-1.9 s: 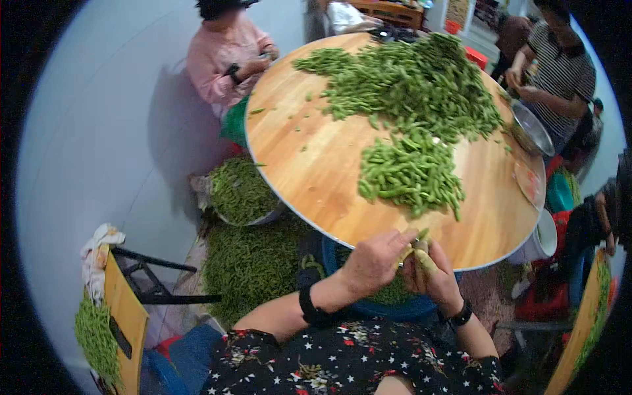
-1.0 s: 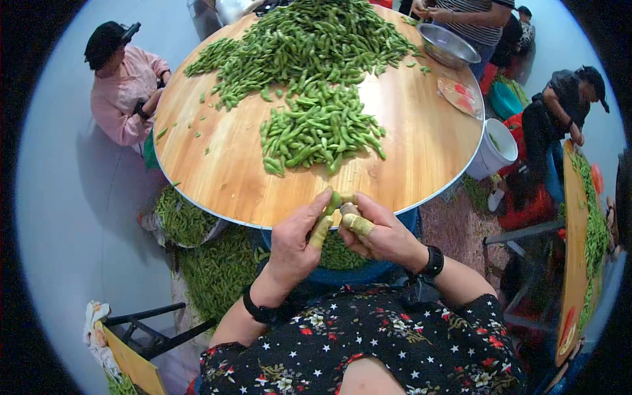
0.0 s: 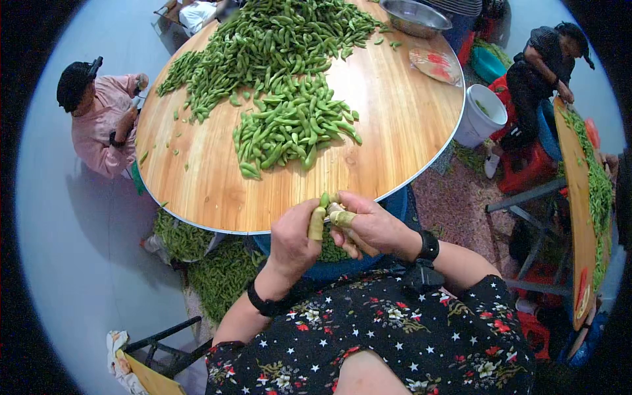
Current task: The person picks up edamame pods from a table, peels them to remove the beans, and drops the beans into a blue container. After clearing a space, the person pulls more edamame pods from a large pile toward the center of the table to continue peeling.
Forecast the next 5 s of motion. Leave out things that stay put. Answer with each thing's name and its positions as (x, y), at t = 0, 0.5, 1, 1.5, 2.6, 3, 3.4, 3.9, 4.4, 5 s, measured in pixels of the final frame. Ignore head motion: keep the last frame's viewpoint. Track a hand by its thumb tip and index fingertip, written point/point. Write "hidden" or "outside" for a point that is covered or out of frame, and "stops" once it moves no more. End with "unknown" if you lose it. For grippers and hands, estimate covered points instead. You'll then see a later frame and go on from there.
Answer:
small wooden-handled knife: (338, 214) (344, 200) (337, 221) (345, 215) (313, 165) (322, 166) (330, 192) (332, 195) (350, 194) (350, 188)
green edamame pod: (325, 201) (330, 207) (328, 227) (333, 232) hidden hidden hidden hidden hidden hidden
green edamame pod: hidden hidden hidden hidden (305, 154) (306, 158) (317, 186) (318, 189) (330, 204) (324, 192)
left hand: (321, 214)/(319, 201) (316, 228)/(326, 203) (323, 237)/(328, 228) (319, 244)/(328, 227) (293, 176)/(296, 155) (295, 172)/(299, 151) (309, 206)/(315, 177) (309, 204)/(310, 189) (323, 223)/(327, 206) (323, 201)/(317, 183)
right hand: (330, 211)/(323, 217) (333, 216)/(339, 197) (344, 229)/(346, 222) (350, 225)/(349, 216) (310, 163)/(301, 162) (316, 168)/(305, 160) (325, 197)/(311, 190) (324, 199)/(320, 199) (337, 207)/(341, 199) (331, 204)/(334, 202)

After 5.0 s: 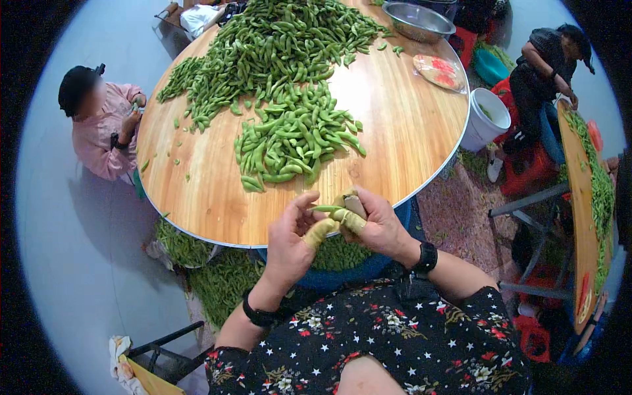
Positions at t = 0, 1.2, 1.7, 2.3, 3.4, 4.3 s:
small wooden-handled knife: (354, 204) (355, 220) (358, 214) (339, 211) (345, 232) hidden
green edamame pod: (328, 208) (334, 220) (338, 226) (300, 200) (318, 258) hidden
left hand: (326, 218)/(321, 199) (326, 234)/(327, 224) (328, 243)/(328, 231) (307, 212)/(319, 190) (308, 271)/(312, 256) (300, 223)/(307, 202)
right hand: (334, 221)/(338, 218) (341, 229)/(342, 221) (347, 230)/(346, 223) (318, 231)/(318, 218) (334, 245)/(330, 248) (331, 268)/(332, 258)

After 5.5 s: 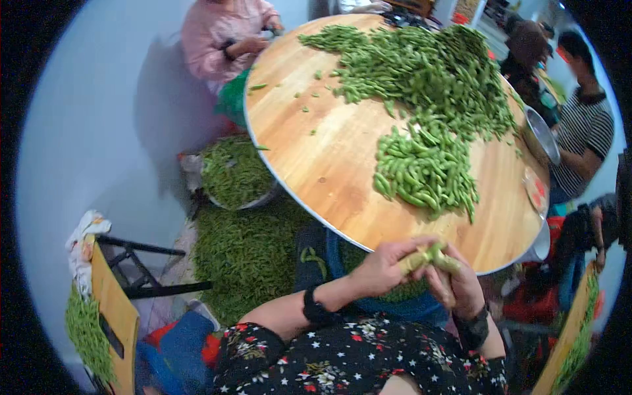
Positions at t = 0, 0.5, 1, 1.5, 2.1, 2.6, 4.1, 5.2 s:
small wooden-handled knife: (441, 274) (429, 239) hidden hidden hidden hidden (453, 268) (464, 248)
green edamame pod: (434, 250) (426, 220) (453, 241) (441, 259) hidden hidden hidden hidden
left hand: (424, 260)/(436, 244) (410, 220)/(416, 221) (425, 256)/(444, 240) (418, 266)/(430, 256) (420, 146)/(424, 144) (437, 196)/(441, 183) (443, 260)/(451, 236) (431, 259)/(439, 249)
right hand: (440, 254)/(428, 246) (428, 229)/(421, 227) (442, 249)/(456, 240) (434, 259)/(438, 250) (429, 288)/(421, 282) (440, 276)/(427, 264) (454, 248)/(444, 249) (455, 250)/(454, 251)

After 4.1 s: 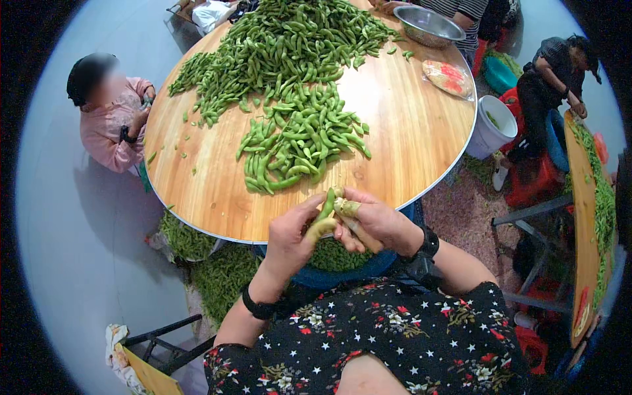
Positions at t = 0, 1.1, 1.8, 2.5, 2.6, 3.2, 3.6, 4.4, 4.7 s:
small wooden-handled knife: (351, 221) (351, 195) (348, 194) (352, 201) (354, 206) (352, 207) (352, 211) (330, 199) (326, 198)
green edamame pod: (327, 205) (333, 208) (333, 196) (322, 216) (324, 211) (328, 232) (332, 232) hidden hidden
green edamame pod: (285, 183) (285, 183) (285, 183) (285, 183) (285, 183) (285, 183) (285, 183) (306, 180) (315, 179)
left hand: (328, 221)/(323, 193) (327, 223)/(330, 209) (327, 216)/(318, 215) (327, 225)/(325, 215) (324, 221)/(322, 212) (331, 238)/(325, 220) (328, 240)/(324, 235) (282, 190)/(283, 178) (307, 198)/(307, 179)
right hand: (337, 201)/(328, 208) (338, 203)/(342, 203) (334, 203)/(330, 205) (331, 213)/(330, 205) (334, 212)/(337, 202) (336, 219)/(336, 212) (337, 230)/(344, 225) (327, 204)/(320, 195) (324, 197)/(314, 197)

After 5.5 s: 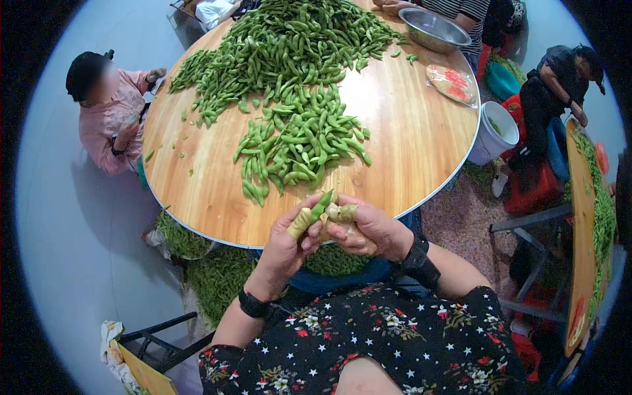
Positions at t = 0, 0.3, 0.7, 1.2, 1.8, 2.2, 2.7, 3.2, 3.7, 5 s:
small wooden-handled knife: (341, 221) (342, 223) (333, 206) (345, 199) (341, 213) (358, 192) (348, 197) (337, 202) (325, 207) (347, 226)
green edamame pod: (321, 204) (324, 205) (319, 200) (324, 200) (331, 220) (338, 199) (279, 237) hidden hidden hidden
green edamame pod: hidden hidden hidden hidden hidden hidden hidden hidden (301, 195) (326, 209)
left hand: (307, 210)/(323, 196) (321, 222)/(318, 203) (315, 204)/(315, 194) (314, 215)/(315, 198) (325, 221)/(325, 211) (320, 213)/(330, 198) (270, 247)/(280, 239) (259, 201)/(259, 184) (293, 197)/(294, 183) (317, 225)/(312, 200)
right hand: (332, 206)/(320, 206) (331, 208)/(324, 215) (331, 209)/(327, 203) (334, 209)/(332, 186) (341, 226)/(346, 219) (358, 207)/(351, 196) (332, 214)/(330, 207) (318, 240)/(317, 234) (322, 212)/(309, 205) (337, 215)/(327, 216)

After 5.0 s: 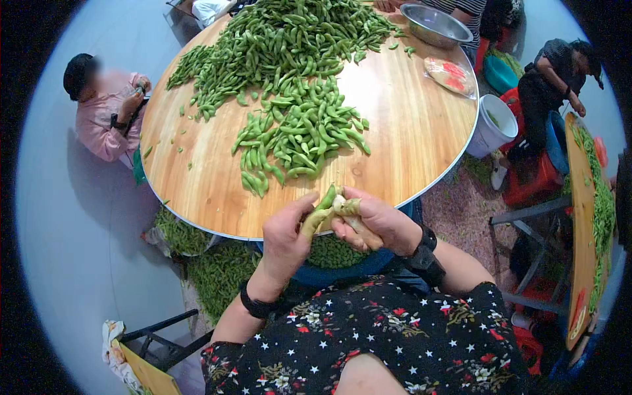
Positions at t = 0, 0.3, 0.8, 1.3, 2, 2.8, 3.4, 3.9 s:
small wooden-handled knife: (348, 215) (344, 217) (348, 218) (345, 220) (341, 198) (336, 224) (333, 206) (331, 190)
green edamame pod: (327, 198) (327, 196) (327, 199) (329, 200) (335, 212) hidden hidden hidden
left hand: (318, 215)/(312, 189) (315, 219)/(317, 191) (312, 214)/(317, 192) (322, 216)/(320, 199) (323, 224)/(327, 212) (314, 245)/(313, 239) (249, 208)/(254, 194) (289, 180)/(290, 169)
right hand: (338, 203)/(327, 205) (333, 204)/(324, 208) (337, 202)/(325, 205) (335, 208)/(326, 212) (341, 210)/(340, 201) (328, 235)/(326, 228) (335, 254)/(332, 246) (329, 198)/(319, 193)

